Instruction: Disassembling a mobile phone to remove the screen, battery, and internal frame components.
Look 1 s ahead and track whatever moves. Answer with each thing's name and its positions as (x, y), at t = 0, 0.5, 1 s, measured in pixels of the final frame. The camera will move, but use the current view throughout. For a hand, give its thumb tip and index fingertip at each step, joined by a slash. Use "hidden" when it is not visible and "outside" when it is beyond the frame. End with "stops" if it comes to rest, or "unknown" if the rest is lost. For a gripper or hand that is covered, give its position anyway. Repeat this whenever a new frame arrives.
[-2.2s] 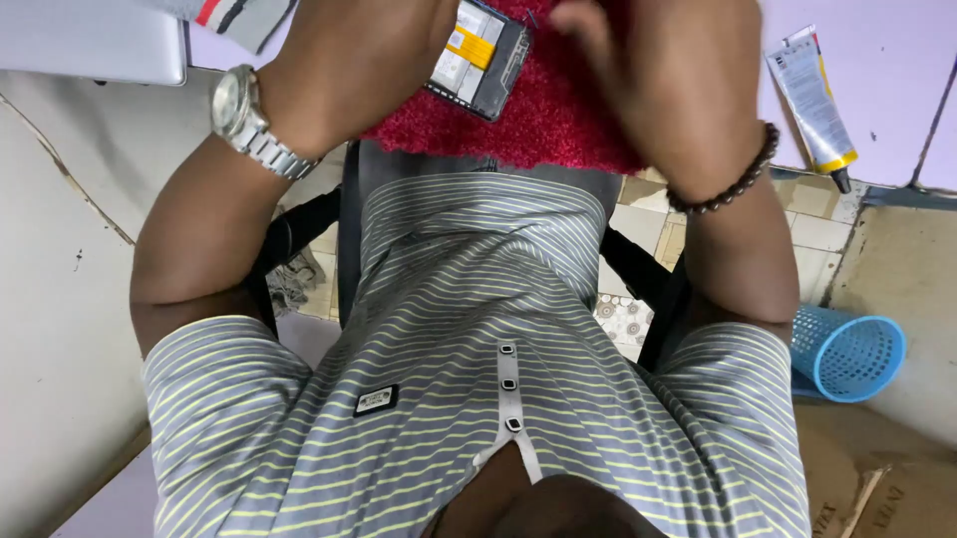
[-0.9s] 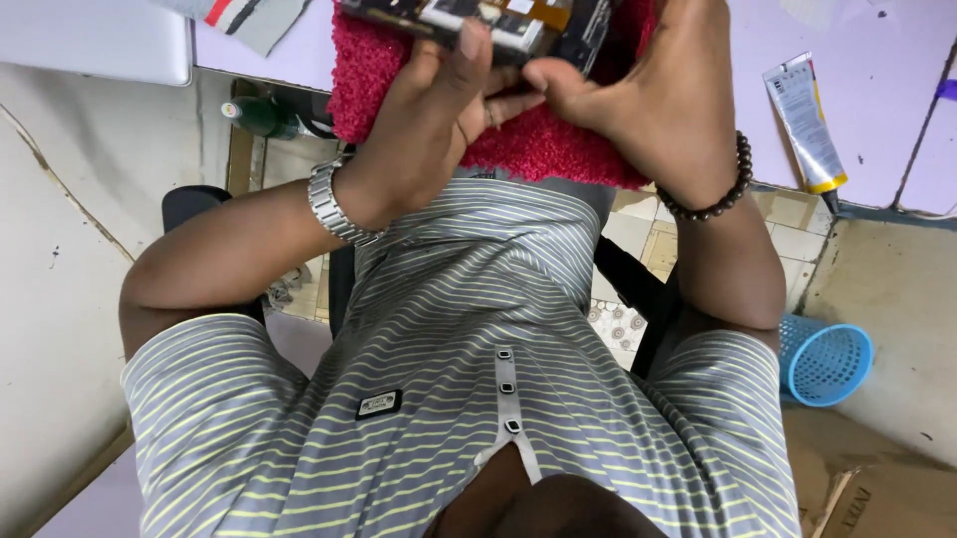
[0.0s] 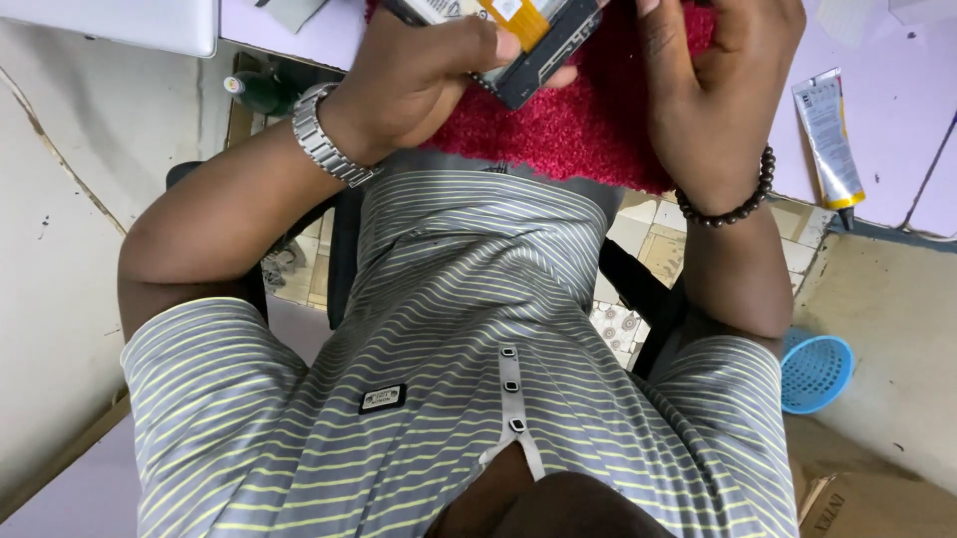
left hand: (519, 44)/(553, 19) (507, 61)/outside (515, 15)/outside
right hand: outside/(660, 6) (636, 26)/(603, 48) (792, 4)/(812, 4)

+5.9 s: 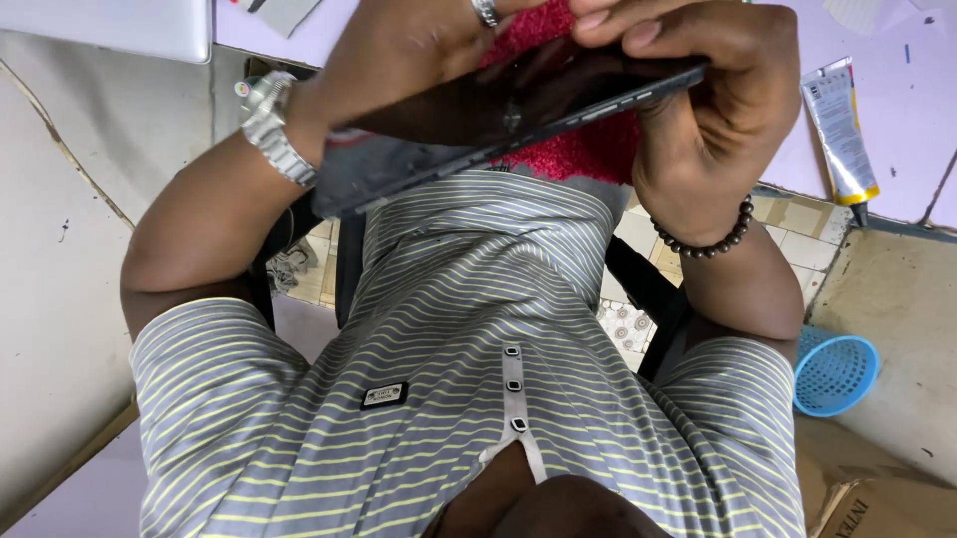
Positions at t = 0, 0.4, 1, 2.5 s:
opened black smartphone: (508, 127) (518, 92) (528, 51) (574, 61)
right hand: (671, 74)/(656, 47) (668, 15)/(639, 34) (618, 8)/(610, 41) (634, 34)/(620, 39)

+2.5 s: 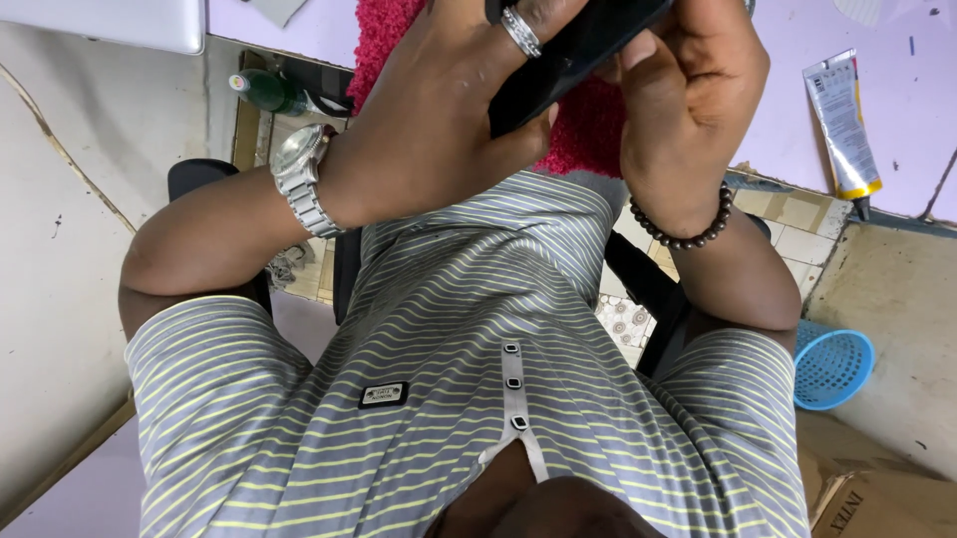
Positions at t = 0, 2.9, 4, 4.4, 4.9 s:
opened black smartphone: (576, 52) (464, 95) (483, 79) stops
green-handled screwdriver: hidden (715, 80) outside outside (577, 20)
left hand: (552, 91)/outside (474, 18)/outside (514, 11)/(474, 14) (508, 1)/outside outside/(481, 1)
right hand: (638, 24)/(624, 29) outside/(737, 8) outside (625, 24)/outside (537, 98)/(637, 7)

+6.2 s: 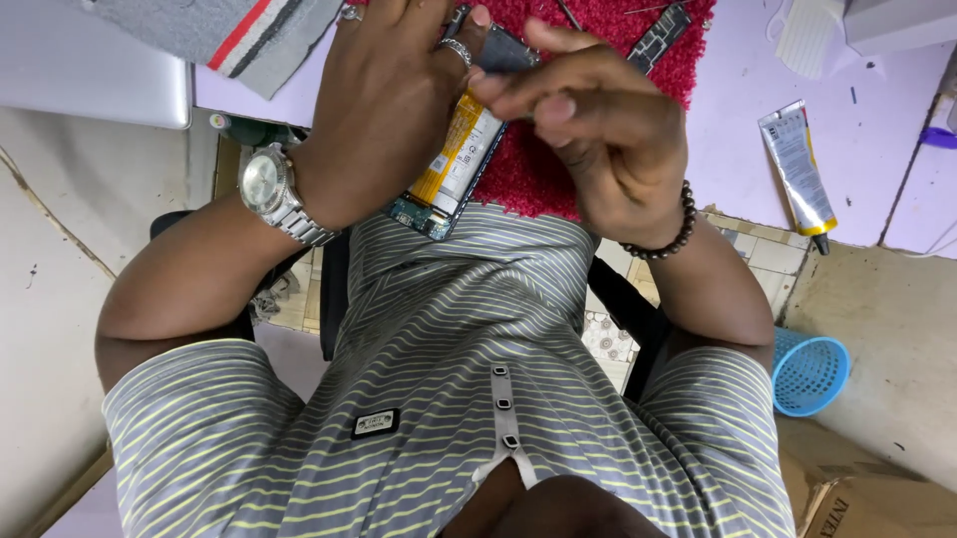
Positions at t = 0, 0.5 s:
left hand: (487, 45)/(459, 59) (485, 73)/(422, 106)
right hand: (559, 124)/(540, 112) (575, 88)/(610, 61)

